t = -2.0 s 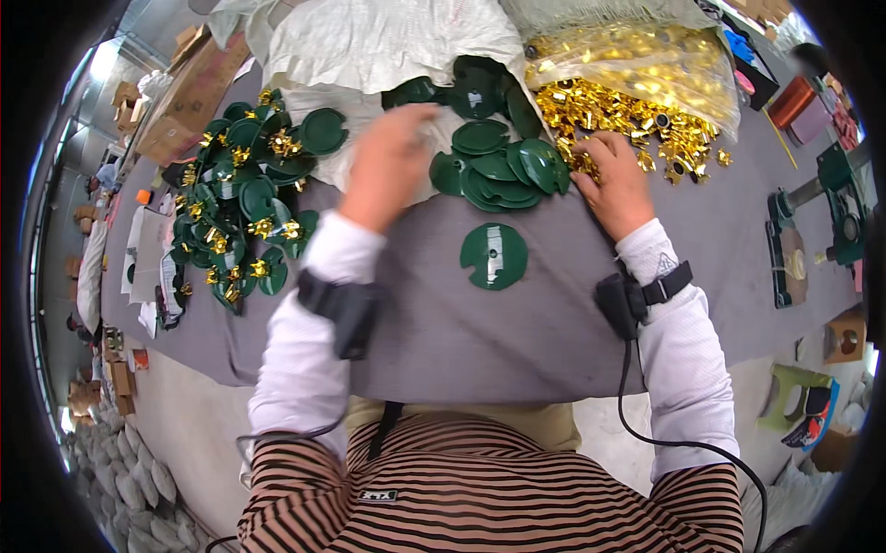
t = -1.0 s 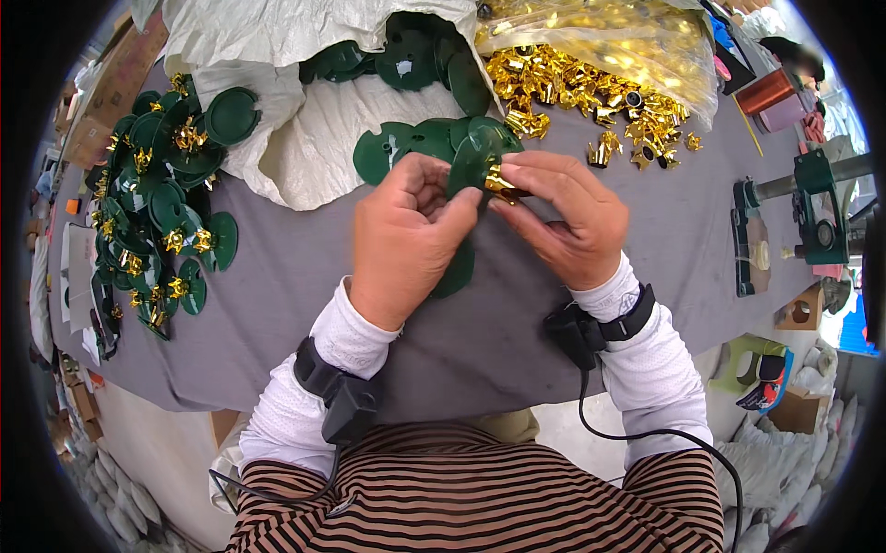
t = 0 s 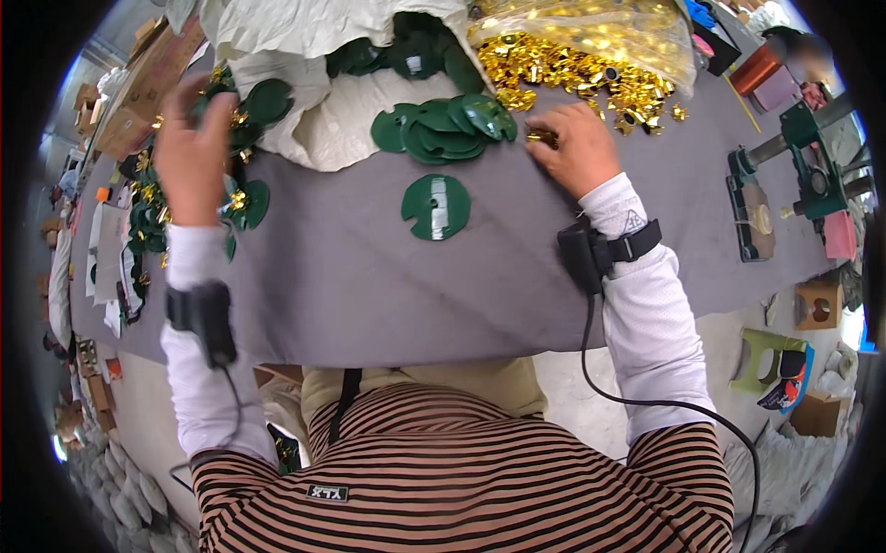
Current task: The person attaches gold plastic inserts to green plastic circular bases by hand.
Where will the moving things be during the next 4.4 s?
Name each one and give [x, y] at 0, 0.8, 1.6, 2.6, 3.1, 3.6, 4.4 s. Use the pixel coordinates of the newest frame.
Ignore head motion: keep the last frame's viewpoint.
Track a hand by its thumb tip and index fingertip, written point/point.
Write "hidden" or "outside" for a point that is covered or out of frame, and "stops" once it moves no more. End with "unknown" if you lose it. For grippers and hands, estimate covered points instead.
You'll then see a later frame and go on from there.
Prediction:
green plastic disc base: [375, 148] [258, 159] stops
green plastic disc base: [436, 207] [467, 147] [460, 145] [297, 125] stops
green plastic disc base: [487, 118] [487, 118] [487, 118] [493, 123] [491, 142] [468, 138] [203, 88]
gold plastic insert: [540, 137] [494, 163] [478, 157] [291, 114] stops
gold plastic insert: hidden hidden hidden [558, 116] [546, 111] [484, 155] [228, 83]
left hand: [235, 99]/[216, 83] [472, 173]/[463, 148] [453, 161]/[447, 134] [491, 139]/[475, 98] [485, 167]/[472, 137] [473, 159]/[459, 144] [210, 85]/[185, 84]
right hand: [534, 139]/[536, 122] [493, 170]/[492, 144] [496, 157]/[508, 131] [553, 123]/[552, 102] [543, 121]/[543, 102] [498, 168]/[491, 144] [570, 96]/[546, 93]

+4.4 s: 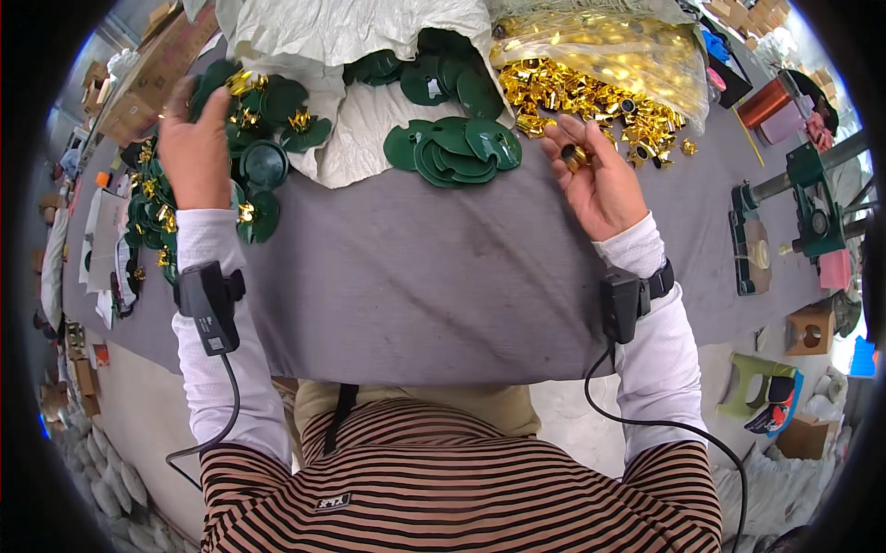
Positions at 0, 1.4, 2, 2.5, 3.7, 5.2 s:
green plastic disc base: [491, 142] [497, 156] [425, 104] [311, 162] [397, 163] [357, 166]
green plastic disc base: hidden [466, 143] [466, 143] [476, 141] [493, 159] hidden
gold plastic insert: [573, 156] [521, 159] [436, 113] [302, 157] [397, 158] [371, 165]
gold plastic insert: hidden hidden [605, 147] [593, 156] [512, 163] hidden
left hand: [222, 83]/[196, 79] [502, 181]/[490, 164] [415, 128]/[397, 120] [472, 152]/[454, 114] [498, 176]/[488, 163] [359, 159]/[340, 162]
right hand: [587, 127]/[562, 121] [521, 178]/[532, 149] [569, 145]/[590, 122] [587, 161]/[591, 150] [518, 182]/[518, 166] [541, 166]/[535, 158]

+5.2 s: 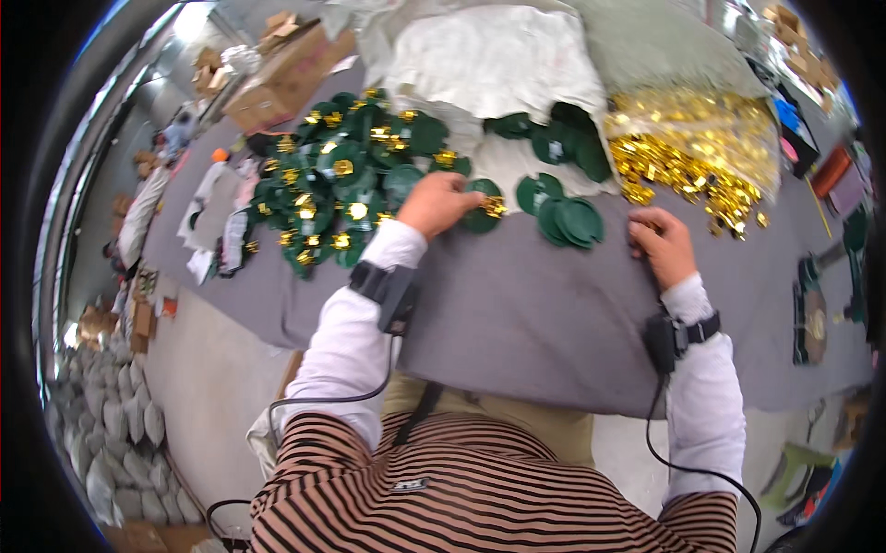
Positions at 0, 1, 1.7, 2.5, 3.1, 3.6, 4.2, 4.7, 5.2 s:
green plastic disc base: [480, 205] [426, 155] hidden hidden hidden hidden hidden hidden hidden
bunch of green plastic discs: hidden hidden hidden hidden hidden [462, 143] [451, 166] [435, 180] [435, 180]
left hand: [483, 199]/[464, 199] [431, 156]/[414, 138] [435, 133]/[430, 129] [422, 96]/[441, 72] [446, 125]/[465, 110] [423, 111]/[437, 88] [400, 105]/[394, 100] [412, 133]/[404, 127] [410, 131]/[400, 122]
right hand: [633, 226]/[629, 219] [633, 235]/[631, 230] [624, 239]/[622, 233] [621, 238]/[618, 230] [620, 243]/[619, 234] [614, 234]/[612, 227] [616, 241]/[615, 234] stops

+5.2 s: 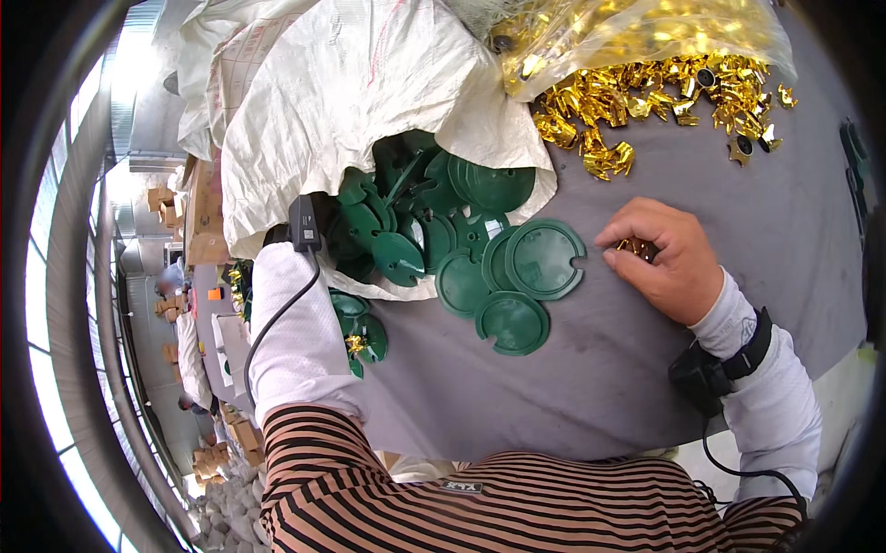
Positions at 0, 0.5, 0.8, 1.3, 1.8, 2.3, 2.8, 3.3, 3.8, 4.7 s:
bunch of green plastic discs: [390, 221] [390, 221] [416, 204] [460, 183] [478, 221] [485, 221] [492, 216] [492, 230] [453, 250] [453, 250]
handful of gold plastic inserts: hidden hidden hidden hidden hidden [602, 69] [627, 83] [631, 172] [633, 228] [600, 226]
left hand: [342, 184]/[329, 177] [354, 187]/[338, 180] [340, 182]/[331, 175] [365, 152]/[386, 164] [419, 266]/[403, 242] [447, 271]/[418, 246] [472, 259]/[444, 237] [447, 259]/[423, 240] [579, 271]/[559, 258] [452, 273]/[458, 258]
right hand: [619, 254]/[612, 242] [618, 253]/[614, 241] [617, 250]/[612, 239] [617, 227]/[610, 210] [652, 185]/[635, 164] [596, 70]/[593, 42] [603, 51]/[615, 35] [643, 166]/[632, 131] [634, 175]/[636, 135] [686, 146]/[672, 111]

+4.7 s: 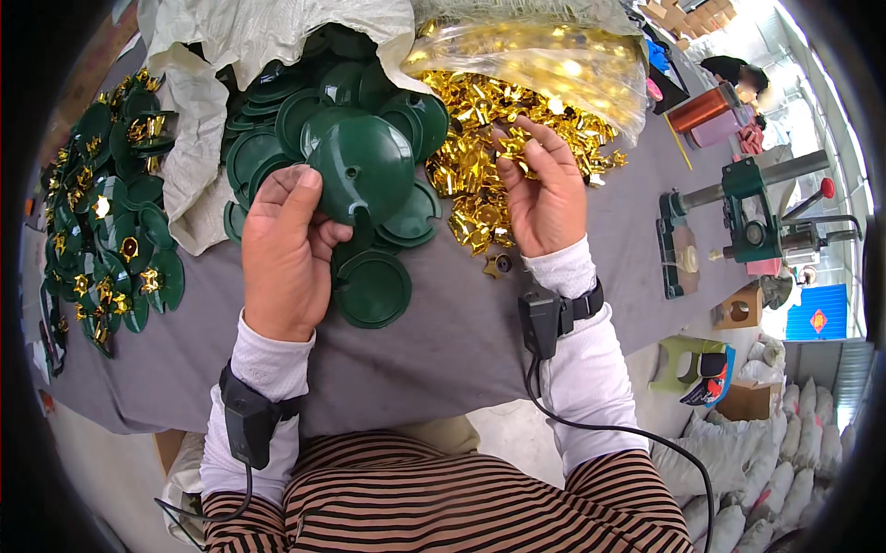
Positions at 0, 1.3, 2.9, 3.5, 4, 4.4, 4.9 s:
green plastic disc base: [360, 170] [413, 194] hidden hidden hidden hidden hidden
green plastic disc base: hidden hidden [385, 204] [393, 208] [408, 219] hidden hidden
gold plastic insert: [515, 147] [439, 209] hidden hidden hidden hidden hidden
gold plastic insert: hidden hidden [454, 194] [421, 219] [426, 230] hidden hidden
left hand: [310, 176]/[316, 168] [402, 240]/[397, 226] [373, 205]/[362, 192] [386, 239]/[373, 217] [401, 253]/[394, 226] unknown
right hand: [536, 145]/[533, 123] [435, 231]/[440, 194] [469, 185]/[448, 157] [421, 239]/[426, 201] [451, 218]/[438, 209] [454, 240]/[467, 209] [470, 223]/[473, 205]

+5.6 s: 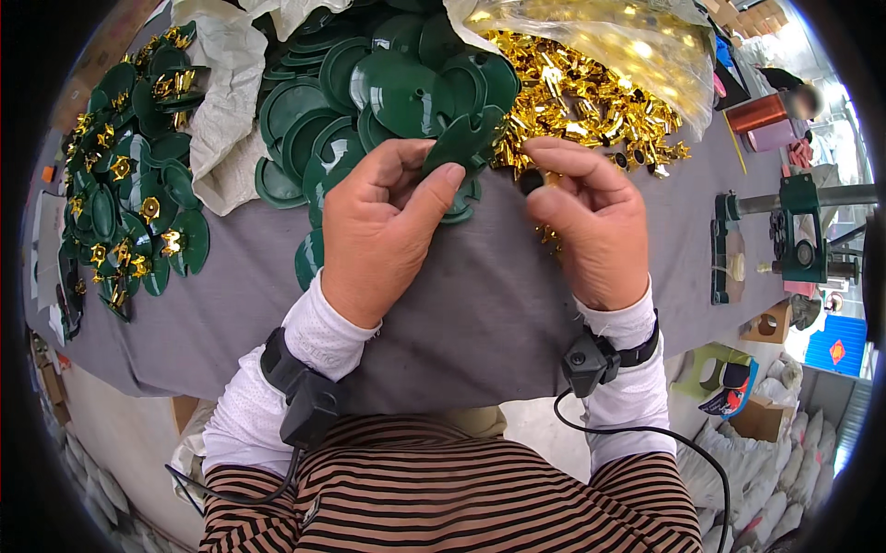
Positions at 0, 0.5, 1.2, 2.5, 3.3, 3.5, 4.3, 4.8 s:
green plastic disc base: [462, 142] [502, 181] [489, 145] hidden hidden hidden hidden hidden
green plastic disc base: [310, 259] [310, 259] [310, 259] [345, 275] [477, 188] [454, 167] [485, 194] hidden
gold plastic insert: [530, 180] [534, 186] [513, 169] hidden hidden hidden hidden hidden
gold plastic insert: hidden hidden hidden [582, 201] [514, 189] [520, 203] [503, 204] hidden
left hand: [455, 171]/[442, 148] [487, 227]/[491, 193] [472, 182]/[466, 156] [358, 283]/[359, 246] [465, 201]/[462, 165] [451, 196]/[448, 170] [477, 237]/[480, 198] [158, 106]/[130, 70]
right hand: [534, 189]/[541, 154] [511, 204]/[545, 177] [507, 196]/[537, 153] [582, 215]/[587, 196] [514, 203]/[512, 174] [510, 231]/[537, 192] [503, 212]/[510, 183] [629, 155]/[573, 143]

